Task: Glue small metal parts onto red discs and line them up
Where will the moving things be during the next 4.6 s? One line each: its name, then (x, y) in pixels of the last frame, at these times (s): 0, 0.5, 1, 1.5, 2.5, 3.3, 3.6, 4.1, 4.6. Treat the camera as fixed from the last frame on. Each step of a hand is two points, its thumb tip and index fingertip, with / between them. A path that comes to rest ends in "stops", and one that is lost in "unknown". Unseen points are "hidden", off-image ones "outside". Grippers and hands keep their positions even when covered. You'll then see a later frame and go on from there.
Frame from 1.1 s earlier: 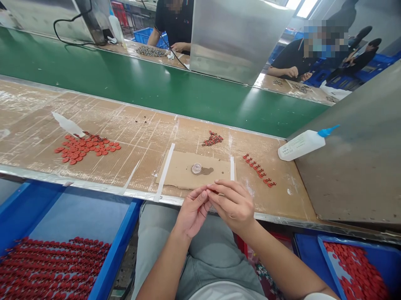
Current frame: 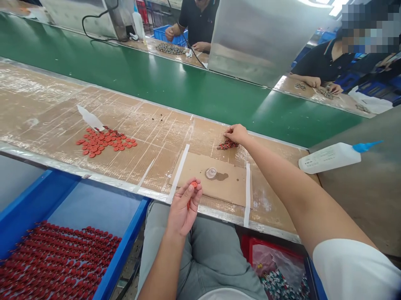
handful of red discs: (194, 184) (195, 185) (198, 186) (202, 186) (199, 186) (201, 187) (206, 190) (207, 194) (209, 195)
small red and metal part: hidden (224, 151) (224, 164) (219, 164) (215, 167) (231, 166) (235, 172) (235, 182) (221, 191)
left hand: (193, 187)/(193, 180) (193, 187)/(193, 182) (196, 189)/(196, 183) (200, 189)/(200, 183) (198, 189)/(198, 183) (200, 190)/(199, 184) (205, 194)/(203, 187) (206, 198)/(205, 190) (206, 198)/(207, 191)
right hand: (225, 135)/(226, 135) (225, 150)/(226, 148) (225, 168)/(223, 164) (221, 169)/(220, 164) (217, 171)/(214, 166) (232, 167)/(231, 164) (237, 172)/(231, 170) (237, 181)/(228, 179) (219, 200)/(223, 189)

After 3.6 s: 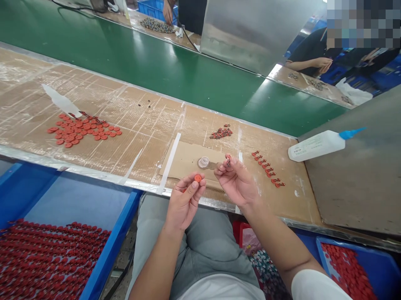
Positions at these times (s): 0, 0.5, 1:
small red and metal part: (227, 159) (227, 168) (213, 179)
right hand: (230, 159)/(224, 158) (229, 168)/(221, 167) (211, 187)/(215, 176)

